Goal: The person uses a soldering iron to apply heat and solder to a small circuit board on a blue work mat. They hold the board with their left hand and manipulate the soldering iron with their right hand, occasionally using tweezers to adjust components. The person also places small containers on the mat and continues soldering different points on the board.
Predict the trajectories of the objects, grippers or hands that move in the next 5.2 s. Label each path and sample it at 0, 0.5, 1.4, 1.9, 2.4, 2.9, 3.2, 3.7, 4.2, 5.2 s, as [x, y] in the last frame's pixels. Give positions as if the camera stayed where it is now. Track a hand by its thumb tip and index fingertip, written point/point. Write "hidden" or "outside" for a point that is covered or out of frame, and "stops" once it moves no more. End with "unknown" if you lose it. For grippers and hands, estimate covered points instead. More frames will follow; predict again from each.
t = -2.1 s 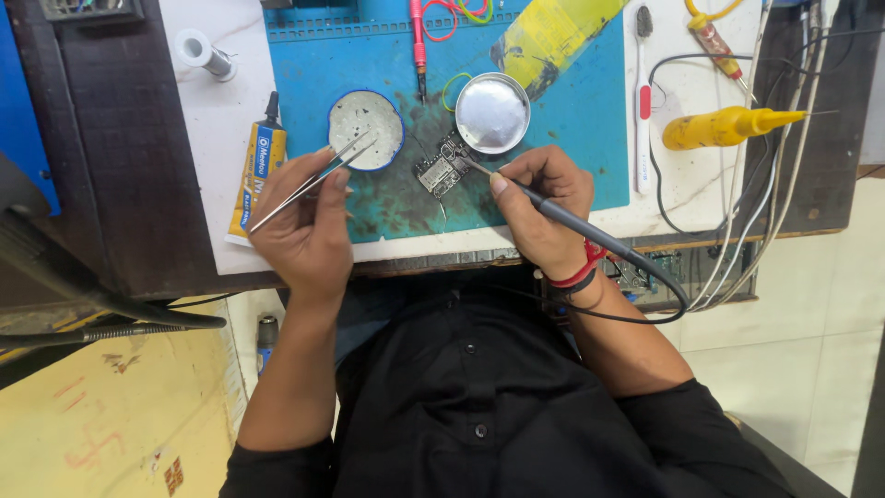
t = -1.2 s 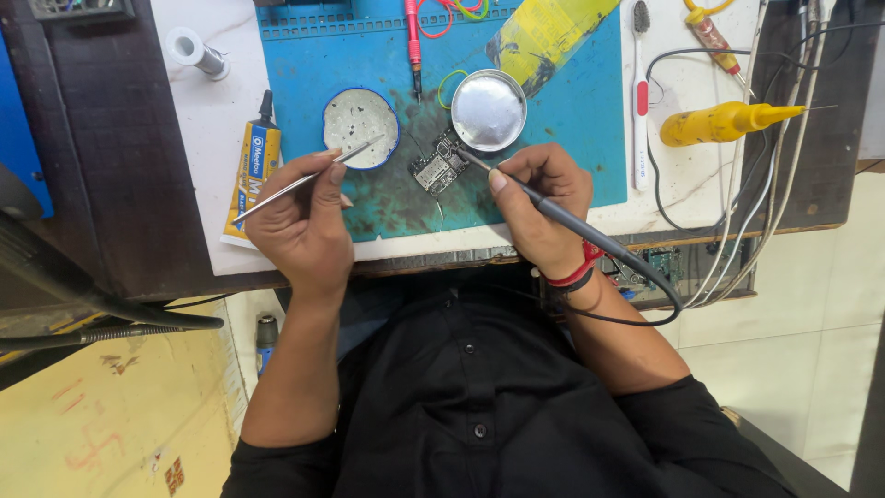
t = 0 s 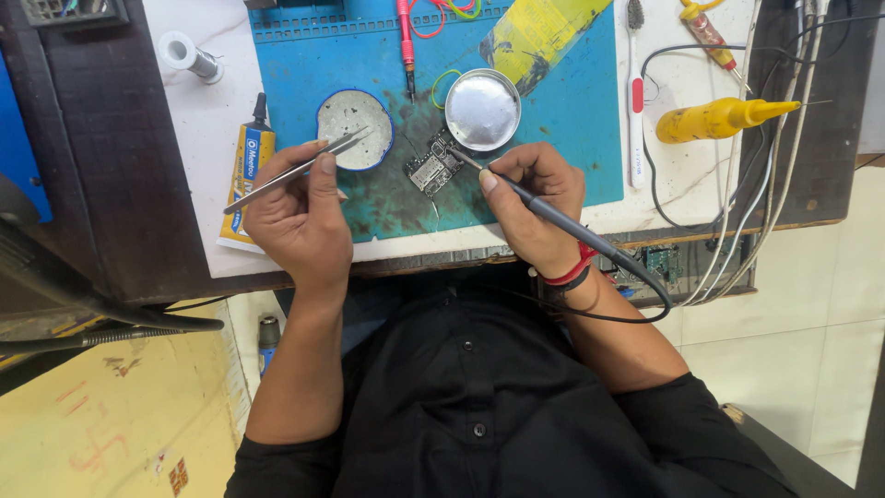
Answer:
metal tweezers: [297, 170] [304, 171] [388, 183] [390, 182] [386, 180] [386, 181] [393, 183] [384, 183] stops
dark gray soldering iron: [543, 209] [542, 208] [542, 216] [539, 217] [540, 212] [534, 206] [532, 227] stops
round silver tin lid: [483, 109] [483, 109] [483, 109] [483, 109] [483, 109] [505, 56] stops
left hand: [328, 157]/[316, 147] [333, 156]/[325, 147] [420, 177]/[416, 168] [421, 175]/[416, 165] [417, 173]/[412, 164] [417, 173]/[412, 164] [418, 175]/[414, 166] [415, 177]/[409, 171] stops
right hand: [488, 175]/[497, 171] [489, 176]/[497, 170] [485, 184]/[497, 184] [481, 181]/[494, 183] [487, 173]/[494, 169] [498, 165]/[514, 136] [486, 193]/[496, 189] [481, 194]/[487, 189] stops

